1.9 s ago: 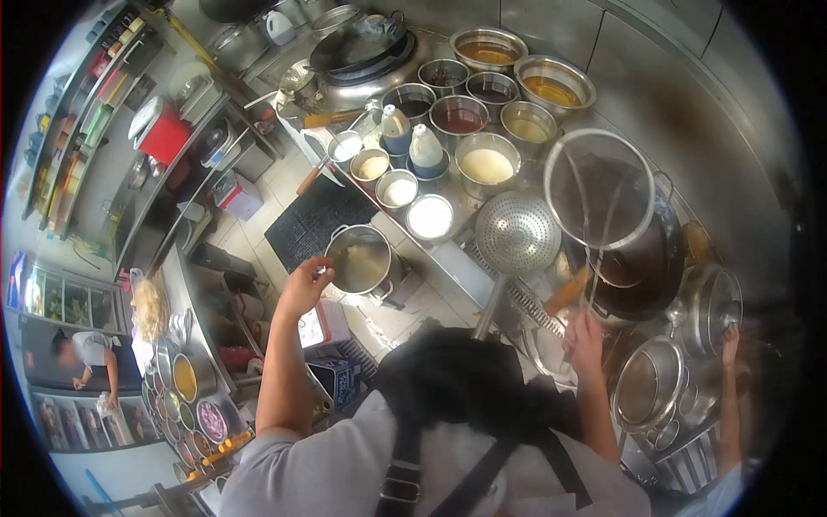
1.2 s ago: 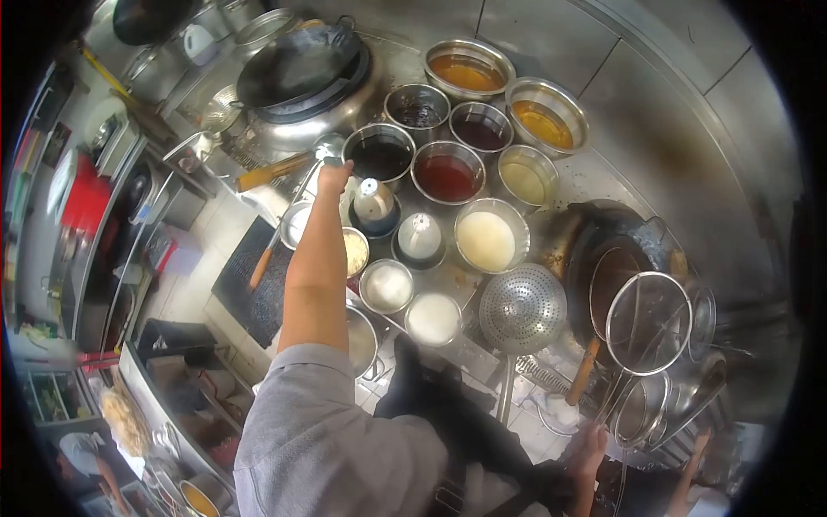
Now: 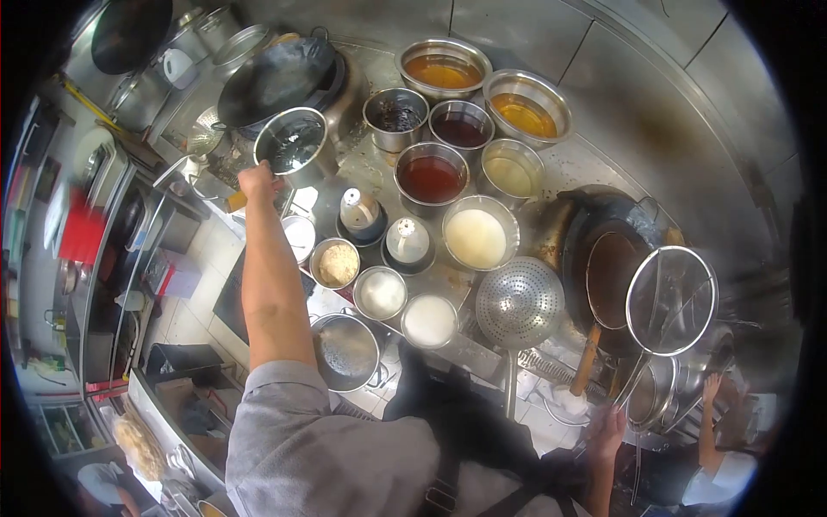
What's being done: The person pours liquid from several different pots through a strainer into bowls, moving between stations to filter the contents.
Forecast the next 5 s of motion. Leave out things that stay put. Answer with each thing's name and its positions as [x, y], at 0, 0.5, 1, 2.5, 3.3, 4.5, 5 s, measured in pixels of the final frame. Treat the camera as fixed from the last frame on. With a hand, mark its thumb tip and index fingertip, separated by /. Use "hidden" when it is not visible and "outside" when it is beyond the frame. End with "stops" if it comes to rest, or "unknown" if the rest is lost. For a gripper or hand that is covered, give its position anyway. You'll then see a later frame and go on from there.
long-handled wire mesh strainer: [672, 301] [646, 250] [357, 405] outside stops
steel pot for black sauce: [295, 146] [169, 258] outside outside outside stops
left hand: [267, 158]/[267, 165] [148, 278]/[155, 282] outside outside outside outside outside
right hand: [618, 401]/[606, 407] [621, 375]/[617, 360] [510, 414]/[490, 397] outside stops

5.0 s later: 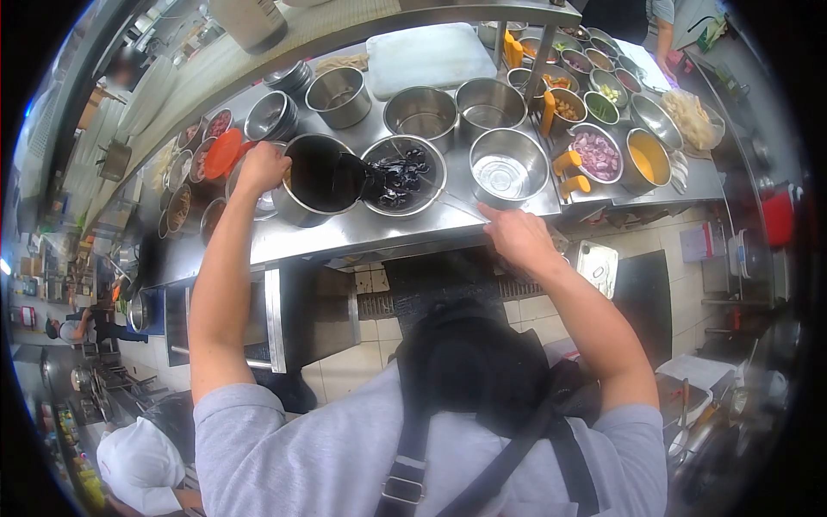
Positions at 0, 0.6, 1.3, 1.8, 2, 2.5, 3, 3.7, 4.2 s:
long-handled wire mesh strainer: [402, 174] [402, 174] [405, 175] [409, 176] [410, 173] [410, 174] [417, 177] [396, 177] [332, 122]
steel pot for black sauce: [318, 178] [319, 172] [328, 165] [335, 162] [338, 161] [349, 164] [359, 167] [306, 200] [322, 184]
left hand: [286, 158]/[276, 164] [291, 149]/[282, 150] [308, 139]/[301, 135] [319, 135]/[310, 133] [324, 134]/[317, 130] [348, 132]/[342, 129] [365, 137]/[361, 130] [265, 218]/[271, 225] [275, 183]/[279, 194]
right hand: [491, 224]/[487, 204] [493, 224]/[486, 203] [494, 225]/[488, 205] [495, 227]/[490, 207] [495, 226]/[490, 205] [496, 225]/[491, 204] [498, 229]/[493, 206] [496, 232]/[489, 209] [500, 194]/[481, 151]

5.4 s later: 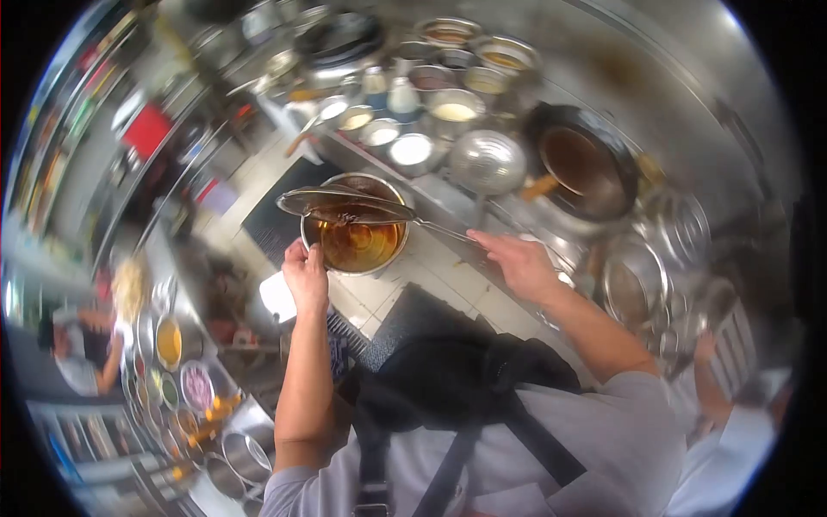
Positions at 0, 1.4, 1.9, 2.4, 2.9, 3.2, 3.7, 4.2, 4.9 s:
long-handled wire mesh strainer: [346, 206] [714, 287] [719, 296] [715, 281] [697, 220] [719, 254] [735, 264] [719, 286] [704, 255]
steel pot for black sauce: [354, 226] [696, 300] stops
left hand: [316, 244]/[318, 258] [697, 288]/[698, 285] [687, 272]/[690, 263] [535, 261]/[536, 251] [474, 275]/[468, 267] [470, 254]/[458, 240] [484, 300]/[484, 292] [371, 239]/[365, 225] [545, 243]/[547, 244]
right hand: [496, 253]/[473, 229] [686, 360]/[698, 342] [694, 328]/[702, 320] [691, 318]/[699, 311] [690, 258]/[690, 257] [714, 292]/[714, 286] [711, 302]/[712, 302] [706, 302]/[708, 301] [676, 320]/[687, 308]

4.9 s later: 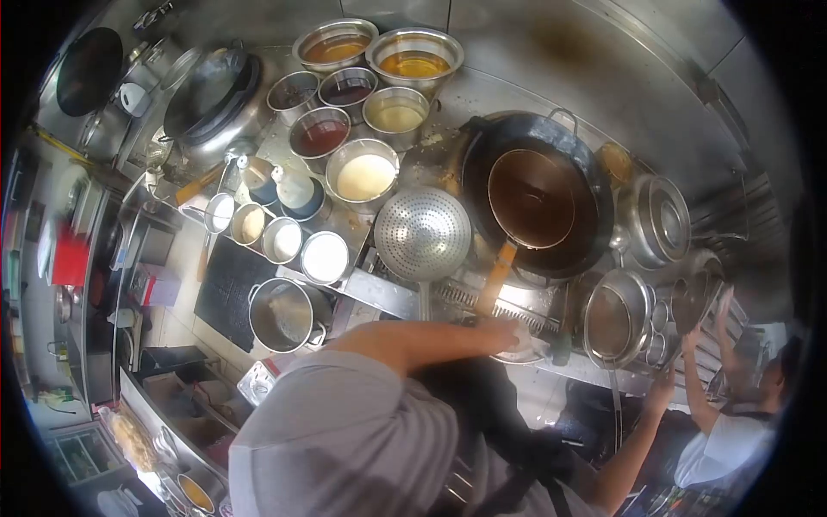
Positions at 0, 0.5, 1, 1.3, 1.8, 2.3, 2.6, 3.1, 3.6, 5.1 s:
long-handled wire mesh strainer: [694, 297] [674, 325] [635, 338] [634, 347] [640, 341] [742, 164] [727, 96] [712, 77] [489, 118] outside
steel pot for dark red sauce: [348, 90] [348, 90] [348, 90] [348, 89] [344, 88] [337, 67] [330, 51] [274, 65] [204, 390] outside
left hand: [511, 338]/[514, 333] [501, 356]/[513, 345] [316, 92]/[310, 94] [321, 92]/[315, 94] [317, 90]/[311, 94] [307, 64]/[302, 69] [297, 45]/[296, 49] [225, 77]/[225, 83] [171, 413]/[175, 415] outside
right hand: [660, 377]/[672, 358] [623, 412]/[637, 393] [580, 416]/[599, 400] [568, 425]/[591, 413] [570, 420]/[593, 407] [693, 318]/[702, 298] [706, 136]/[722, 119] [700, 176]/[712, 161] [568, 266]/[567, 262] outside

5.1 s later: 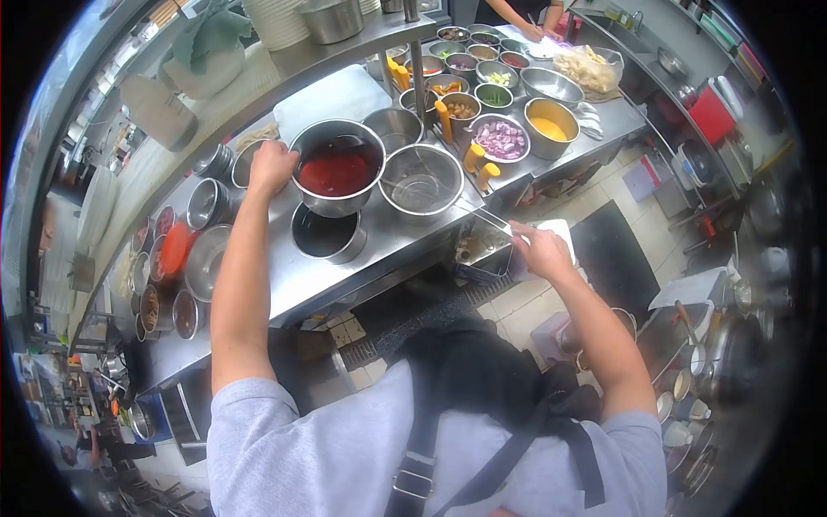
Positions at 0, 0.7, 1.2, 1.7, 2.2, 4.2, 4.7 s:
steel pot for dark red sauce: [336, 167] [352, 158] [354, 160] [355, 158] [356, 159] [358, 152] [367, 153]
left hand: [292, 153]/[285, 159] [318, 137]/[308, 140] [320, 138]/[310, 139] [323, 136]/[312, 137] [323, 136]/[314, 135] [335, 125]/[327, 122] [348, 126]/[342, 122]

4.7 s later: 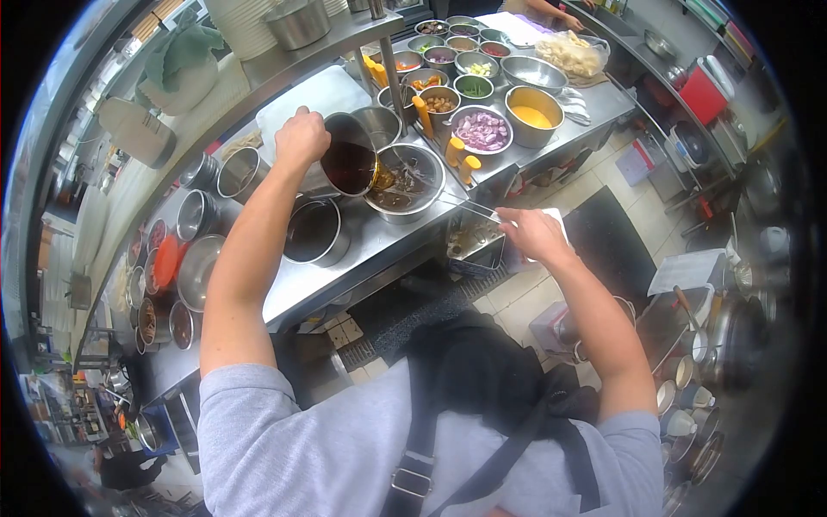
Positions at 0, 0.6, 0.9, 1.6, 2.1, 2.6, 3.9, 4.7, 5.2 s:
long-handled wire mesh strainer: [403, 178] [404, 178] [406, 178] [406, 178] [401, 180] [396, 159] [683, 395] outside outside
steel pot for dark red sauce: [340, 155] [347, 154] [349, 151] [346, 142] [315, 160] [298, 170] [626, 332] outside outside
left hand: [319, 130]/[313, 126] [331, 125]/[328, 121] [337, 120]/[335, 119] [325, 117]/[320, 115] [275, 146]/[268, 149] [260, 156]/[254, 162] [638, 287]/[626, 283] outside outside
right hand: [505, 225]/[504, 212] [506, 224]/[504, 211] [507, 225]/[505, 212] [508, 225]/[505, 211] [505, 231]/[502, 214] [509, 218]/[507, 197] outside outside outside

